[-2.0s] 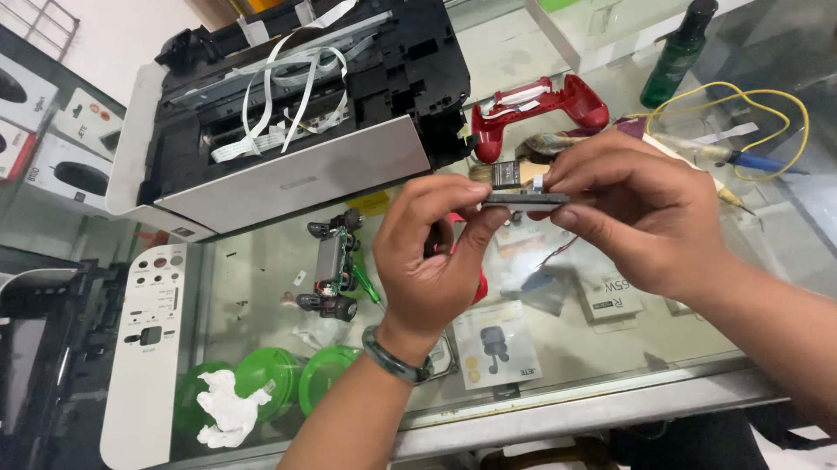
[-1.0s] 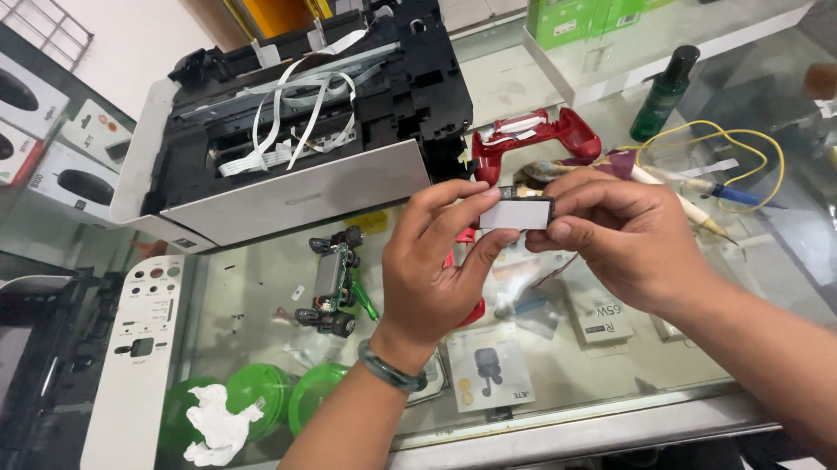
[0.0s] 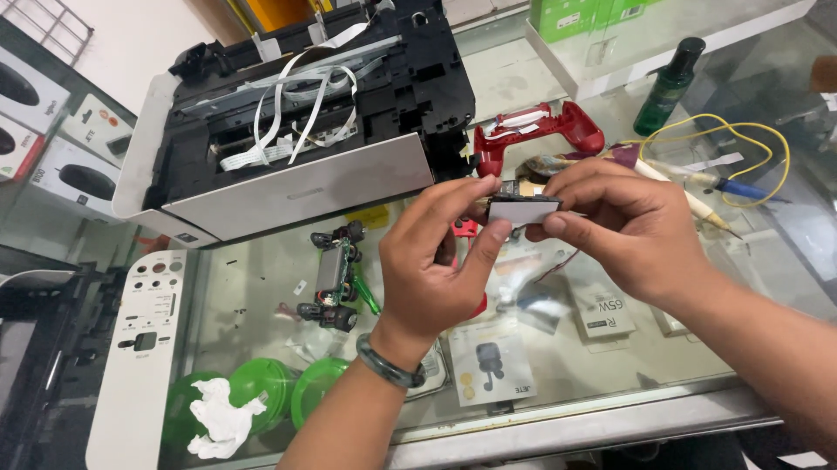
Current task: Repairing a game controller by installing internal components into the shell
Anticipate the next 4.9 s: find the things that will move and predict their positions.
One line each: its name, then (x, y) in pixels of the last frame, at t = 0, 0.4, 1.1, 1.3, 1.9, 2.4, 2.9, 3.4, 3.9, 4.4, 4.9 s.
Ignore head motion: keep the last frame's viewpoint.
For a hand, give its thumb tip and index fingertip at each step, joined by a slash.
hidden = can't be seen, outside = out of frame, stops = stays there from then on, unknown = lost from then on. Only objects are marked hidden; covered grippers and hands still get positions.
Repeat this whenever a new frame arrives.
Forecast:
small touchpad circuit board with grey face and ribbon cable: (523, 209) (525, 212) (524, 236) (521, 219) (519, 224) (521, 212) stops
black plastic touchpad cover: hidden hidden hidden (448, 231) (464, 249) (483, 240) (492, 268) stops
left hand: (503, 221)/(493, 186) (503, 220)/(498, 198) (505, 231)/(515, 215) (480, 209)/(488, 171) (443, 221)/(444, 201) (468, 212)/(465, 197) (507, 214)/(502, 186) (505, 218)/(501, 183) (504, 234)/(493, 190) (508, 229)/(500, 189) (513, 227)/(497, 190)
right hand: (552, 226)/(552, 216) (553, 228)/(551, 216) (537, 255)/(546, 232) (540, 247)/(534, 202) (537, 231)/(531, 225) (536, 221)/(530, 215) (536, 222)/(538, 207) (540, 223)/(540, 198) (533, 232)/(541, 197) (556, 210)/(547, 207) (563, 209)/(549, 203)

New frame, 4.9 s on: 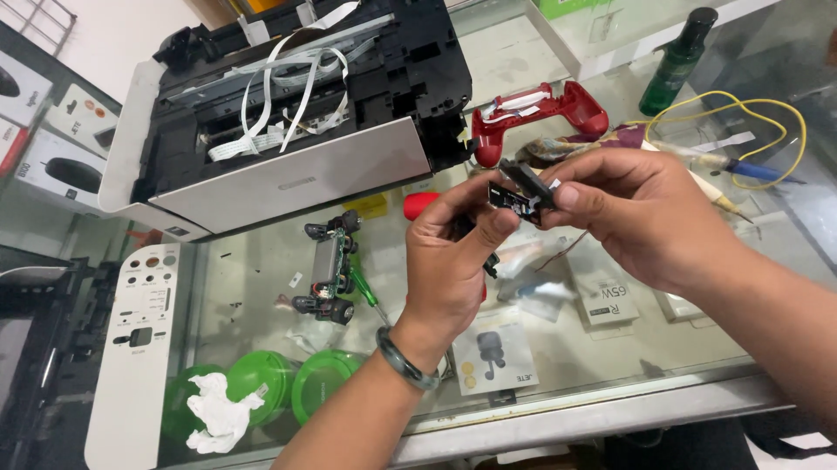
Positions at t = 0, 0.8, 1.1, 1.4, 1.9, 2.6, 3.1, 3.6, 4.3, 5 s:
small touchpad circuit board with grey face and ribbon cable: (521, 195) (521, 205) (523, 205) (526, 204) (536, 189) (546, 183) (528, 194) (512, 193) (519, 193) (523, 193)
black plastic touchpad cover: (487, 257) (468, 236) (471, 237) (471, 240) (478, 239) (485, 247) (472, 238) (458, 228) stops
left hand: (512, 217)/(496, 177) (516, 227)/(500, 215) (517, 229)/(503, 209) (520, 226)/(511, 209) (523, 216)/(526, 200) (479, 234)/(464, 178) (529, 218)/(522, 165) (516, 206)/(496, 171) (493, 195)/(498, 170) (496, 198)/(500, 179)
right hand: (565, 196)/(551, 190) (527, 241)/(543, 195) (528, 244)/(546, 198) (528, 245)/(550, 198) (545, 219)/(551, 191) (558, 186)/(553, 182) (546, 193)/(532, 181) (546, 210)/(526, 170) (548, 203)/(532, 169) (549, 197)/(532, 170)

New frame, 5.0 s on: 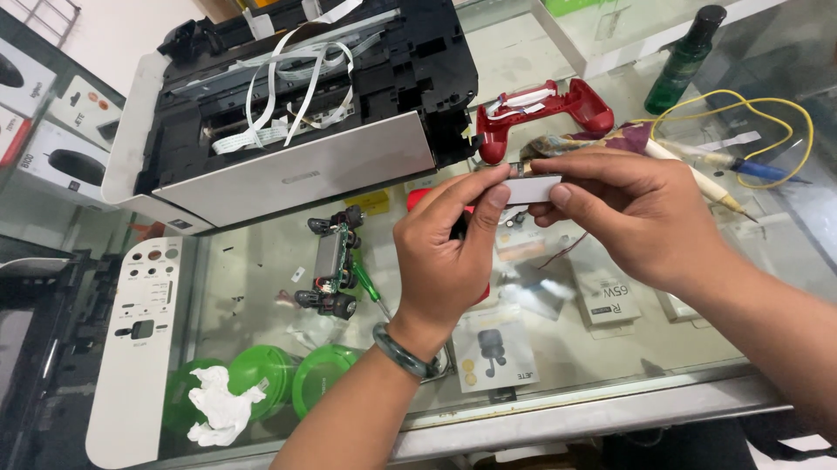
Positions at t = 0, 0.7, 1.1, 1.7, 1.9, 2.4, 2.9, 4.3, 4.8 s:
small touchpad circuit board with grey face and ribbon cable: (530, 188) (534, 187) (538, 189) (507, 208) (511, 204) (523, 197) (525, 204) (532, 238) (536, 233)
black plastic touchpad cover: (462, 226) (465, 227) (459, 231) (493, 211) (501, 207) (519, 200) (523, 204) (531, 234) (537, 229)
left hand: (503, 192)/(506, 173) (507, 194)/(509, 175) (436, 182)/(444, 144) (480, 201)/(449, 131) (481, 197)/(510, 152) (500, 207)/(510, 144) (507, 218)/(520, 150) (526, 263)/(529, 183) (507, 248)/(519, 175)
right hand: (555, 192)/(538, 165) (557, 185)/(551, 176) (561, 196)/(576, 184) (534, 231)/(538, 224) (539, 231)/(538, 223) (549, 239)/(554, 226) (549, 245)/(553, 235) (553, 272)/(560, 261) (567, 284)/(577, 268)

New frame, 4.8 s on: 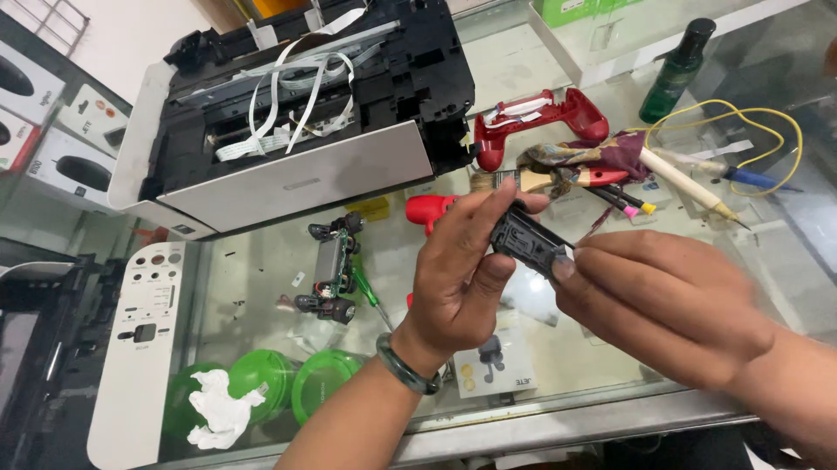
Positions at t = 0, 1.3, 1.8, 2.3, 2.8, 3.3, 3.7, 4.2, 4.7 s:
small touchpad circuit board with grey face and ribbon cable: (530, 244) (534, 252) (530, 225) (527, 198) (523, 200) (544, 202) (552, 225) (577, 259) (581, 273)
black plastic touchpad cover: (531, 240) (536, 248) (531, 223) (532, 198) (528, 199) (553, 199) (561, 222) (584, 264) (586, 275)
left hand: (502, 259)/(514, 188) (513, 259)/(532, 200) (520, 232)/(534, 178) (519, 219)/(541, 182) (519, 218)/(521, 170) (532, 227)/(529, 197) (543, 246)/(539, 216) (546, 264)/(561, 240) (565, 290)/(564, 262)
right hand: (561, 294)/(570, 278) (550, 301)/(562, 286) (549, 267)/(548, 255) (550, 237)/(538, 227) (548, 226)/(551, 198) (559, 225)/(555, 203) (568, 230)/(565, 213) (591, 276)/(591, 230) (583, 278)/(576, 253)

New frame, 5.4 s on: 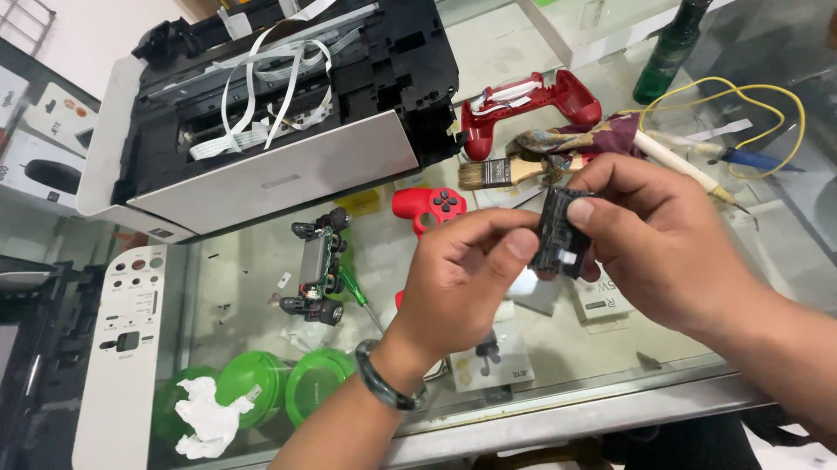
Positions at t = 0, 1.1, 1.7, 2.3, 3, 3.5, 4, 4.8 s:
small touchpad circuit board with grey face and ribbon cable: (558, 235) (569, 226) (566, 294) (563, 319) (548, 283) (548, 294) (550, 287) (555, 272)
black plastic touchpad cover: (565, 234) (575, 226) (570, 296) (567, 322) (560, 279) (557, 289) (559, 282) (559, 267)
left hand: (528, 239)/(550, 233) (522, 249)/(527, 219) (563, 298)/(556, 276) (559, 320)/(560, 305) (526, 268)/(544, 230) (523, 279)/(542, 246) (517, 268)/(536, 237) (532, 273)/(525, 239)
right hand: (573, 206)/(574, 220) (558, 245)/(555, 216) (551, 290)/(542, 267) (565, 310)/(544, 296) (594, 309)/(541, 292) (594, 303)/(556, 311) (604, 281)/(535, 292) (573, 232)/(544, 272)

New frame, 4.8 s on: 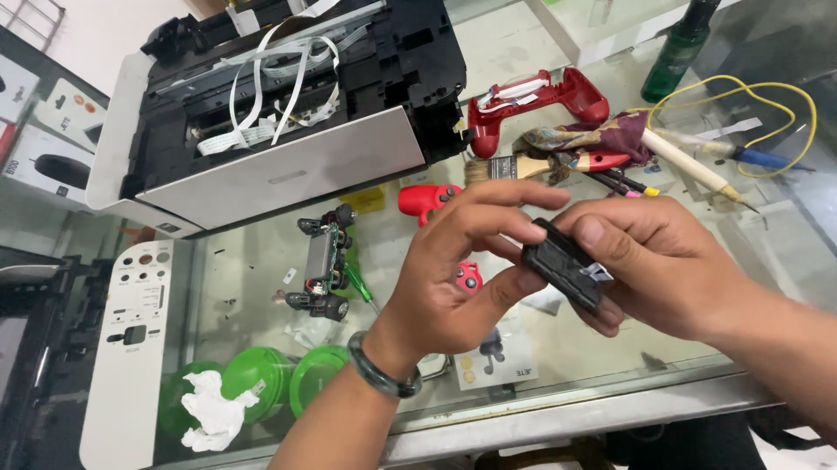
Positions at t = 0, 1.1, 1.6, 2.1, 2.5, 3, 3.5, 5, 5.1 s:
small touchpad circuit board with grey face and ribbon cable: (564, 270) hidden hidden (562, 299) (551, 306) (552, 313) (552, 329) (549, 234) (526, 220)
black plastic touchpad cover: (568, 265) (544, 241) (535, 230) (563, 303) (551, 310) (552, 317) (552, 331) (549, 236) (526, 224)
left hand: (541, 271)/(534, 237) (547, 288)/(523, 219) (533, 253)/(512, 216) (552, 298)/(546, 291) (575, 320)/(547, 300) (590, 344)/(550, 308) (596, 352)/(568, 314) (534, 263)/(514, 176) (535, 251)/(517, 176)
right hand: (582, 231)/(551, 271) (567, 273)/(563, 242) (551, 260)/(557, 241) (582, 262)/(578, 275) (569, 267)/(571, 281) (578, 267)/(568, 286) (574, 289)/(569, 301) (598, 235)/(569, 233) (560, 222)/(544, 224)

